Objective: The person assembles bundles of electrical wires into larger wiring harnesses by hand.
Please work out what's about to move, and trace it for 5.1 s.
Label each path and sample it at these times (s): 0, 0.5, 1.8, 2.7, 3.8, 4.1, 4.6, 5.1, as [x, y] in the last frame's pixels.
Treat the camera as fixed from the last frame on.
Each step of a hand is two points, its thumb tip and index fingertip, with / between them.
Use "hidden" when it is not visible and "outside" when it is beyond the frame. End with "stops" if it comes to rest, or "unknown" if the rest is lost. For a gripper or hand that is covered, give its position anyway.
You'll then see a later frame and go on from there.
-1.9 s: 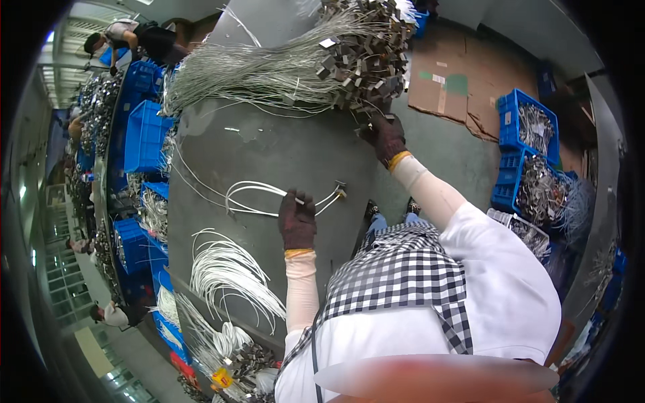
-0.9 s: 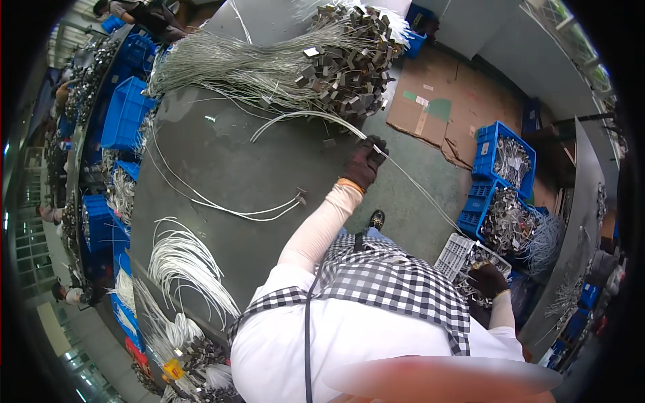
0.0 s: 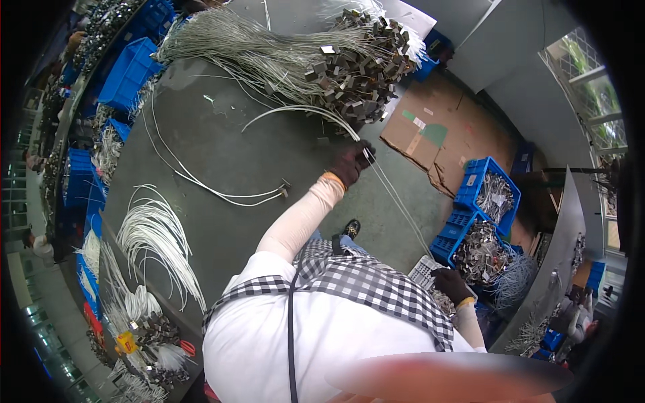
pair of white sleeves: [305, 109] [300, 118] [185, 101] [183, 107] [187, 101] [194, 98] [253, 85] [268, 81]
pair of wires with metal connectors: [388, 186] [373, 191] [281, 147] [282, 141] [286, 137] [285, 141] [308, 144] [322, 140]
left hand: [361, 143]/[364, 142] [353, 159]/[357, 157] [217, 104]/[225, 96] [222, 111]/[232, 103] [228, 110]/[241, 103] [238, 109]/[249, 102] [291, 127]/[303, 119] [306, 130]/[319, 129]
right hand: [435, 275]/[430, 273] [413, 262]/[407, 260] [346, 207]/[335, 191] [345, 197]/[333, 181] [347, 196]/[338, 178] [341, 199]/[331, 182] [337, 177]/[331, 174] [364, 203]/[359, 204]

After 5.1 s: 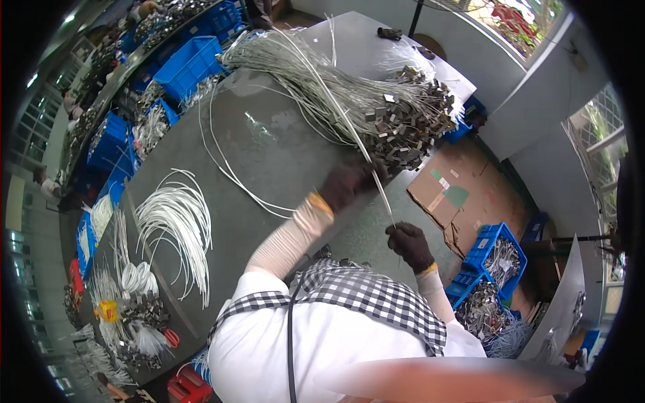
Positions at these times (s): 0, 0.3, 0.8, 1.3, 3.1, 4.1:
pair of white sleeves: [341, 111] [324, 101] [341, 108] [344, 86] [316, 177] [253, 196]
pair of wires with metal connectors: [373, 171] [363, 164] [371, 159] [372, 132] [315, 176] [254, 197]
left hand: [365, 158]/[374, 160] [353, 143]/[362, 143] [385, 184]/[392, 184] [327, 107]/[342, 99] [222, 96]/[225, 86] [201, 195]/[198, 190]
right hand: [394, 234]/[389, 236] [395, 254]/[390, 255] [400, 188]/[389, 181] [387, 177]/[375, 176] [393, 228]/[381, 231] [317, 202]/[308, 192]

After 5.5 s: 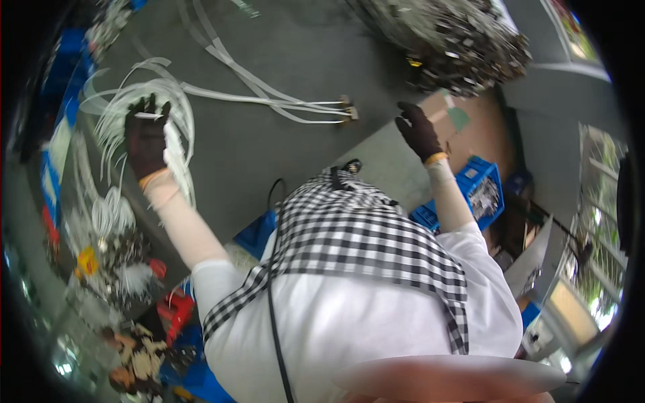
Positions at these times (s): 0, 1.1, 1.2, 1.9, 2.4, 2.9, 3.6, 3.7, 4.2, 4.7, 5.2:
pair of white sleeves: [151, 116] [305, 58] [307, 56] [381, 35] [388, 51] [386, 37] [432, 85] [441, 88] [366, 6] [347, 6] [354, 5]
pair of wires with metal connectors: hidden hidden hidden [433, 119] [438, 151] [440, 155] [445, 158] [447, 156] [431, 123] stops
left hand: [145, 114]/[146, 102] [343, 104]/[348, 102] [345, 104]/[351, 102] [422, 87]/[426, 85] [431, 100]/[432, 96] [430, 90]/[434, 90] [450, 148]/[451, 146] [453, 146]/[454, 146] [411, 48]/[416, 47] [395, 31]/[400, 33] [399, 32]/[403, 36]
right hand: [400, 121]/[403, 105] [407, 72]/[412, 61] [410, 70]/[416, 61] [440, 166]/[435, 164] [443, 223]/[452, 199] [444, 237]/[441, 234] [441, 205]/[436, 195] [441, 197]/[436, 186] stops

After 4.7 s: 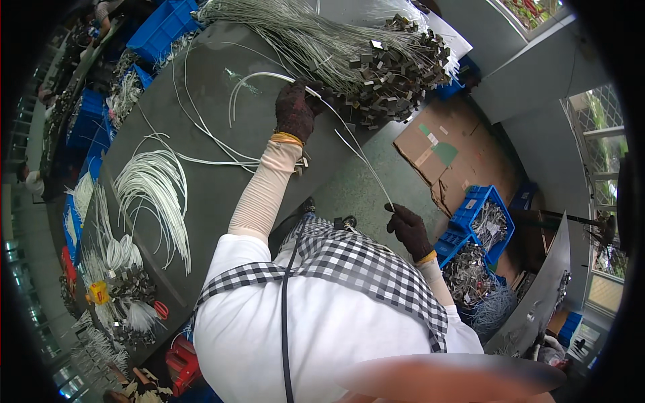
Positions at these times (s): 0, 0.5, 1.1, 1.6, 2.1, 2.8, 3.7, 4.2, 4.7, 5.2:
pair of white sleeves: [262, 75] [265, 72] [276, 66] [278, 76] [279, 69] [294, 65] [296, 51] [352, 88] [342, 75] [349, 78]
pair of wires with metal connectors: [353, 143] [356, 142] [355, 144] [351, 142] [352, 138] [351, 135] [352, 127] [372, 127] [367, 118] [368, 117]
left hand: [302, 81]/[309, 81] [305, 81]/[311, 82] [315, 85]/[321, 85] [308, 93]/[320, 94] [309, 90]/[320, 93] [319, 96]/[328, 94] [330, 85]/[345, 88] [380, 135]/[385, 132] [371, 122]/[383, 123] [385, 143]/[395, 146]
right hand: [395, 218]/[388, 208] [396, 218]/[389, 207] [393, 217]/[386, 205] [387, 207]/[379, 197] [386, 205]/[378, 194] [383, 202]/[375, 193] [389, 207]/[381, 206] [391, 188]/[383, 184] [393, 203]/[386, 202] [389, 197]/[383, 191]

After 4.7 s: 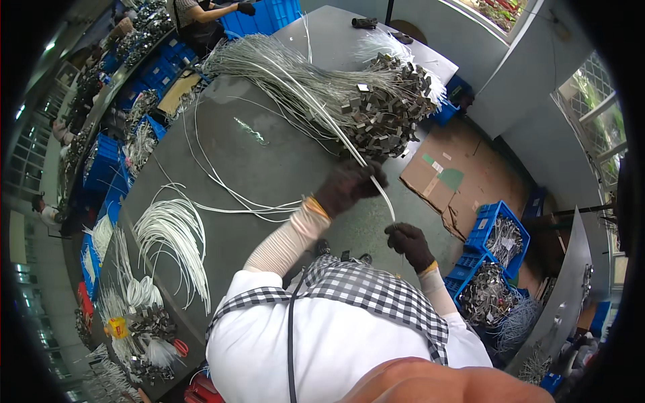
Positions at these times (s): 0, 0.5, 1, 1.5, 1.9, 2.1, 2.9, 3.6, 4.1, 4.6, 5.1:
pair of white sleeves: [333, 123] [340, 125] [344, 94] [311, 118] [326, 107] [325, 111] [341, 148] [277, 161] [260, 181] [257, 187] [263, 187]
pair of wires with metal connectors: [360, 159] [362, 159] [365, 129] [328, 137] [339, 124] [325, 111] [335, 140] [277, 161] [260, 181] [257, 187] [263, 187]
left hand: [363, 163]/[374, 163] [377, 181]/[386, 182] [389, 206]/[394, 203] [248, 66]/[256, 60] [267, 40]/[277, 36] [225, 28]/[226, 19] [276, 82]/[285, 71] [192, 119]/[192, 112] [273, 202]/[276, 203] [295, 203]/[302, 207] [303, 193]/[310, 192]
right hand: [395, 235]/[389, 235] [391, 230]/[385, 225] [376, 164]/[365, 157] [371, 201]/[363, 201] [370, 181]/[363, 180] [404, 224]/[400, 223] [396, 230]/[392, 232] [343, 221]/[336, 213] [313, 229]/[304, 221] [309, 213]/[309, 210] [310, 221]/[315, 215]

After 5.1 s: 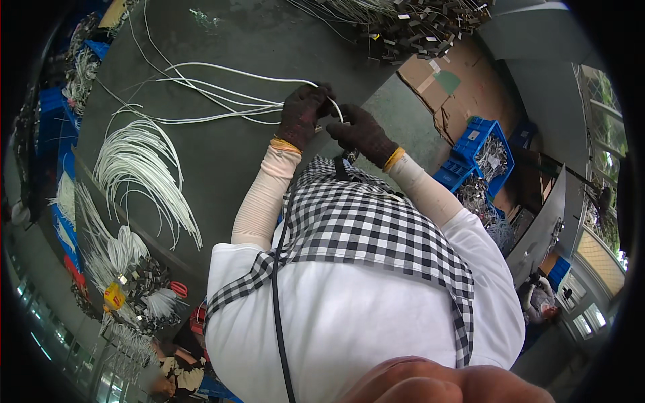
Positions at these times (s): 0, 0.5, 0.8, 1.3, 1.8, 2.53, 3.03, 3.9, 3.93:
pair of white sleeves: [252, 81] [241, 91] [236, 119] [233, 119] [237, 123] [236, 115] [239, 109] stops
pair of wires with metal connectors: [252, 81] [241, 91] [236, 119] [233, 119] [237, 123] [236, 115] [239, 109] stops
left hand: [318, 90]/[326, 89] [290, 94]/[298, 77] [231, 101]/[245, 94] [274, 116]/[285, 110] [301, 135]/[304, 132] [290, 140]/[300, 130] [228, 154]/[230, 148] [173, 194]/[173, 199] [173, 194]/[173, 199]
right hand: [329, 128]/[330, 118] [337, 113]/[339, 99] [329, 126]/[323, 114] [315, 123]/[308, 105] [322, 131]/[320, 114] [308, 132]/[316, 110] [335, 117]/[335, 87] [306, 100]/[294, 77] [306, 99]/[294, 77]

